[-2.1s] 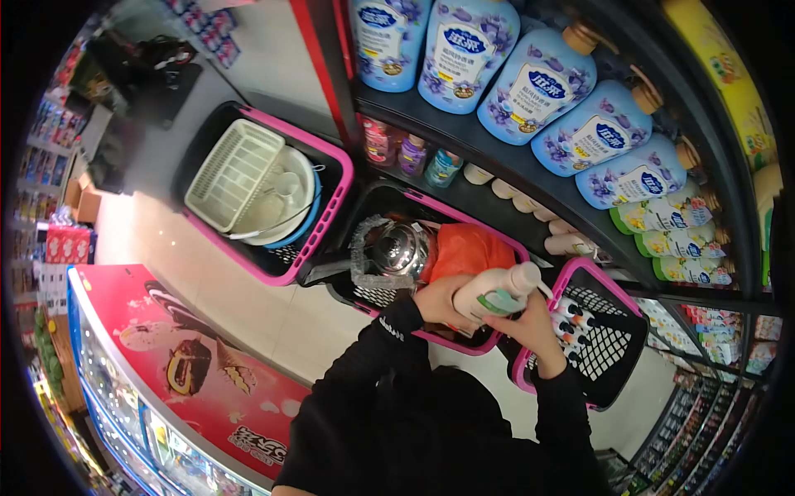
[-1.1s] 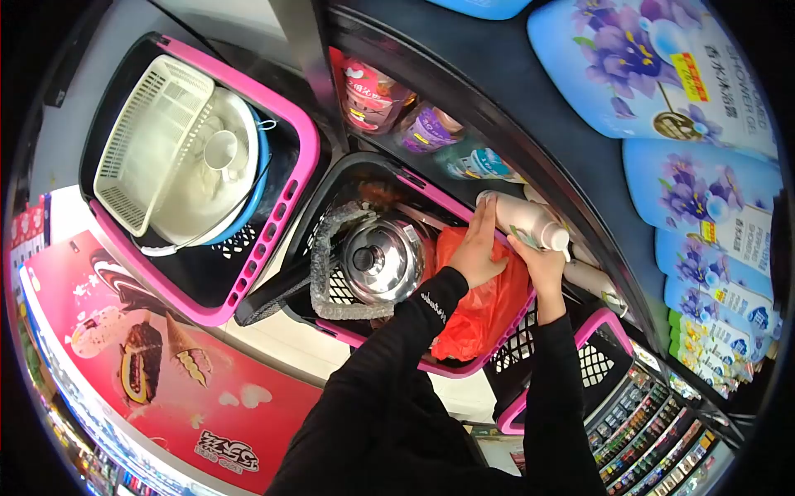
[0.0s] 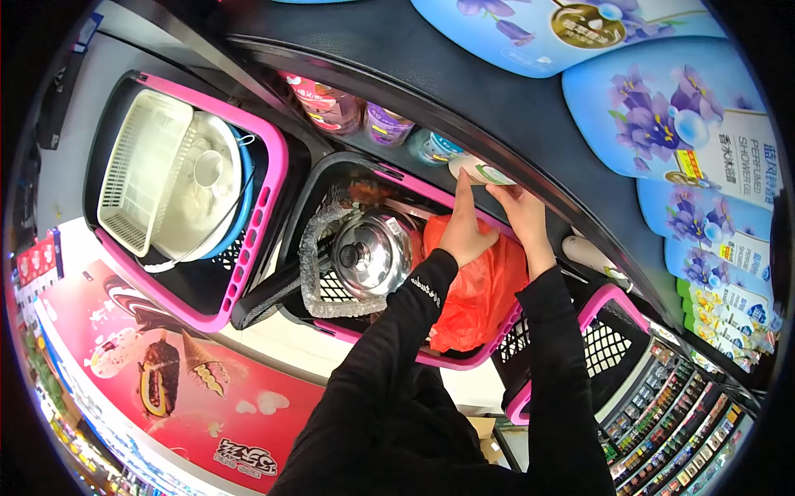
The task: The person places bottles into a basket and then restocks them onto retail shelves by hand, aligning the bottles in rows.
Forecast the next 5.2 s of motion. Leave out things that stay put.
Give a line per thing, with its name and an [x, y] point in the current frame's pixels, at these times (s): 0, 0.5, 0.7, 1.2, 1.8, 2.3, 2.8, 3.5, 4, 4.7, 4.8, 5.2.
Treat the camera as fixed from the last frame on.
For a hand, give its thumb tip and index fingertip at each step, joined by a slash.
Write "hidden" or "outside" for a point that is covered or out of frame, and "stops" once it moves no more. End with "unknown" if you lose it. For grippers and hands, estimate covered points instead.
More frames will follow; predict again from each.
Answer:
cream pump bottle with green label: hidden hidden hidden [520, 327] [520, 327] [520, 327] [520, 327] [520, 327] [519, 327] [518, 340] [517, 341] [581, 393]
left hand: [496, 229]/[459, 170] [488, 244]/[461, 187] [467, 299]/[464, 255] [465, 432]/[477, 417] [517, 475]/[528, 467] [528, 452]/[537, 441] [550, 410]/[565, 396] [519, 334]/[509, 330] [514, 313]/[519, 317] [511, 321]/[510, 316] [500, 325]/[504, 315] [584, 377]/[585, 374]
right hand: [490, 189]/[497, 174] [489, 222]/[506, 194] [489, 302]/[500, 268] [513, 467]/[518, 450] outside/[524, 485] [534, 478]/[541, 467] [550, 435]/[559, 422] [539, 372]/[543, 354] [532, 343]/[532, 330] [544, 374]/[549, 356] [552, 385]/[559, 365] [582, 415]/[600, 401]

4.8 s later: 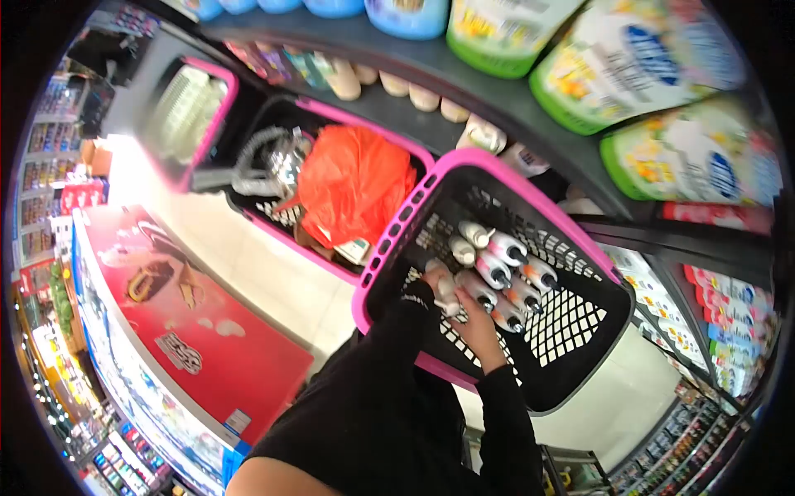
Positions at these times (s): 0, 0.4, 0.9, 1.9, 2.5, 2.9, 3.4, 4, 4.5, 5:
cream pump bottle with green label: [441, 284] [469, 323] [526, 403] [306, 262] [354, 117] [372, 94] stops
left hand: [445, 284]/[450, 273] [475, 296]/[486, 302] [487, 362]/[504, 370] [308, 319]/[320, 244] [347, 140]/[344, 106] [355, 132]/[362, 106] [372, 126]/[363, 97] [369, 125]/[359, 94] [358, 188]/[369, 166] [438, 356]/[456, 331]
right hand: [451, 322]/[457, 290] [468, 358]/[490, 331] [505, 425]/[549, 391] [279, 329]/[307, 222] [333, 132]/[356, 97] [364, 104]/[377, 93] [362, 89]/[376, 81] [382, 108]/[395, 86] [404, 238]/[410, 206] [480, 356]/[492, 336]

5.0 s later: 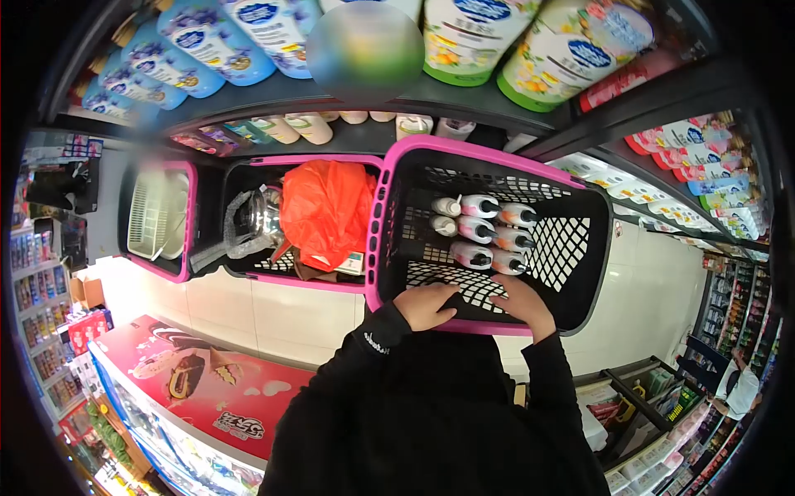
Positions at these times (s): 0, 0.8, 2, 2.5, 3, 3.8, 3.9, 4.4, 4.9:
cream pump bottle with green label: [443, 226] [443, 226] [442, 232] [458, 251] [470, 283] [301, 203] [295, 204] [338, 145] [333, 130]
left hand: [453, 311]/[458, 286] [425, 228]/[426, 231] [443, 230]/[448, 235] [454, 241]/[461, 243] [455, 258]/[479, 260] [315, 236]/[280, 197] [311, 228]/[281, 195] [343, 168]/[318, 141] [344, 167]/[325, 135]
right hand: [492, 300]/[494, 280] [459, 259]/[454, 241] [457, 261]/[451, 242] [472, 288]/[478, 249] [471, 314]/[485, 276] [287, 231]/[292, 182] [278, 228]/[276, 182] [331, 161]/[340, 131] [334, 133]/[347, 118]

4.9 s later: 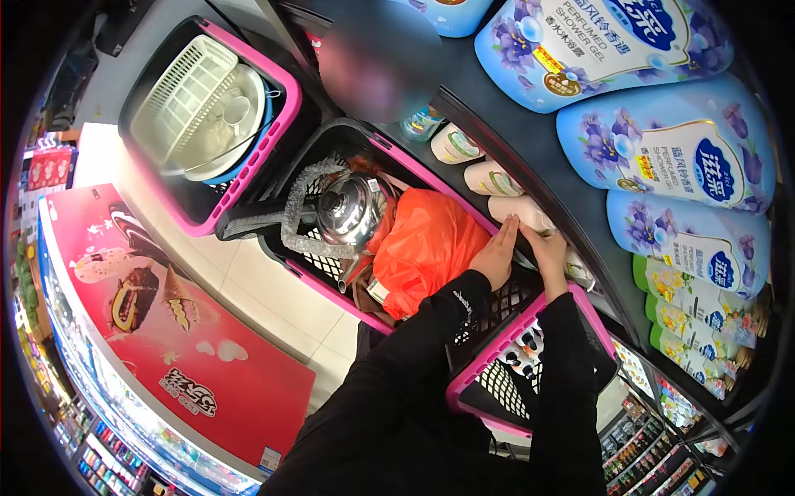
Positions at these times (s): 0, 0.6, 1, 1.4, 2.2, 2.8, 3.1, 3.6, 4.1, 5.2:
cream pump bottle with green label: [512, 300] [512, 300] [512, 300] [512, 300] [512, 300] [513, 304] [519, 326] [556, 436] [538, 478] [533, 327]
left hand: [503, 259]/[513, 216] [504, 257]/[514, 214] [509, 273]/[512, 243] [555, 420]/[559, 403] [506, 318]/[514, 296] [511, 310]/[519, 296] [516, 336]/[524, 319] [544, 451]/[571, 435] outside/[560, 475] [521, 337]/[550, 310]
right hand: [524, 224]/[538, 213] [523, 231]/[540, 212] [543, 309]/[566, 283] [571, 434]/[581, 425] [532, 412]/[541, 397] [527, 416]/[536, 399] [536, 424]/[548, 408] [544, 449]/[574, 430] [520, 492]/[553, 465] [531, 358]/[555, 325]

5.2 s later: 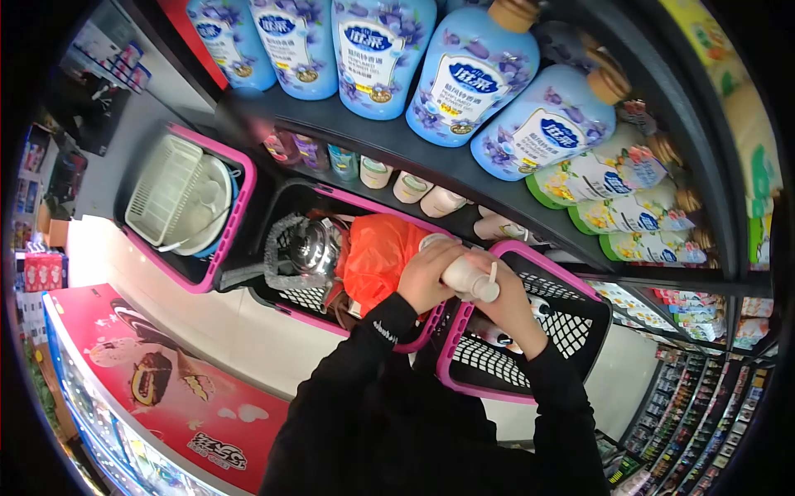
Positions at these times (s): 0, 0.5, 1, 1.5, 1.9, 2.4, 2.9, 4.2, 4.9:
cream pump bottle with green label: [460, 270] [470, 233] [475, 228] [469, 221] [469, 218] [474, 212] stops
left hand: [457, 284]/[464, 250] [473, 249]/[475, 221] [473, 240]/[476, 216] [471, 242]/[464, 217] [478, 236]/[473, 213] [464, 256]/[451, 230] [393, 336]/[386, 305] [523, 456]/[531, 441] [517, 415]/[522, 397]
right hand: [468, 294]/[472, 258] [478, 259]/[483, 230] [485, 240]/[490, 224] [488, 225]/[493, 217] [497, 216]/[500, 212] [494, 210]/[495, 200] [486, 237]/[506, 216] [525, 459]/[532, 444] [519, 427]/[527, 412]

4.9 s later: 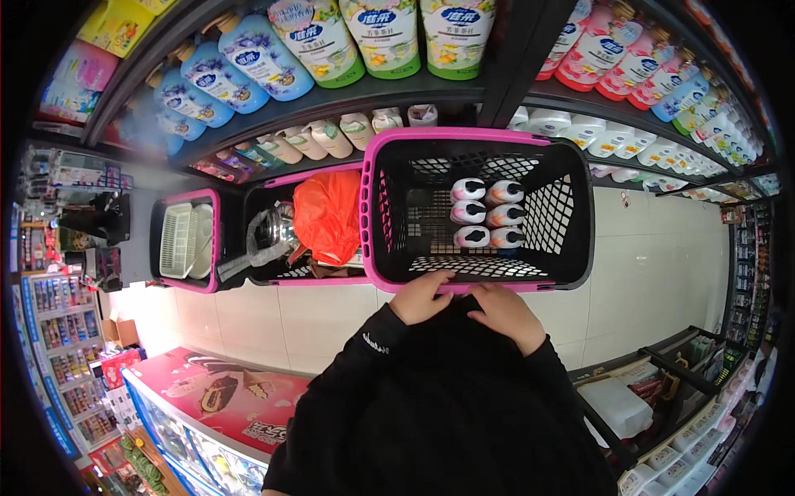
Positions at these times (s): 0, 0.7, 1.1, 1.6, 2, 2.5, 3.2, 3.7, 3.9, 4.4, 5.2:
pink and white bottle with black pump: [471, 237] [471, 237] [471, 237] [473, 243] [471, 242] [470, 248] [488, 257] [543, 258] [568, 283] [702, 332] [755, 297]
left hand: [451, 297]/[453, 274] [440, 231]/[436, 225] [455, 235]/[452, 242] [469, 235]/[469, 242] [466, 230]/[470, 237] [460, 241]/[463, 247] [467, 220]/[485, 228] [504, 303]/[517, 233] [527, 324]/[538, 247] [669, 375]/[697, 309] unknown
right hand: [473, 316]/[475, 294] [500, 265]/[494, 248] [493, 250]/[485, 224] [488, 248]/[480, 223] [488, 249]/[480, 225] [494, 259]/[482, 229] [502, 293]/[500, 243] [557, 327]/[586, 227] [581, 359]/[625, 246] [690, 378]/[737, 305] [749, 327]/[762, 288]

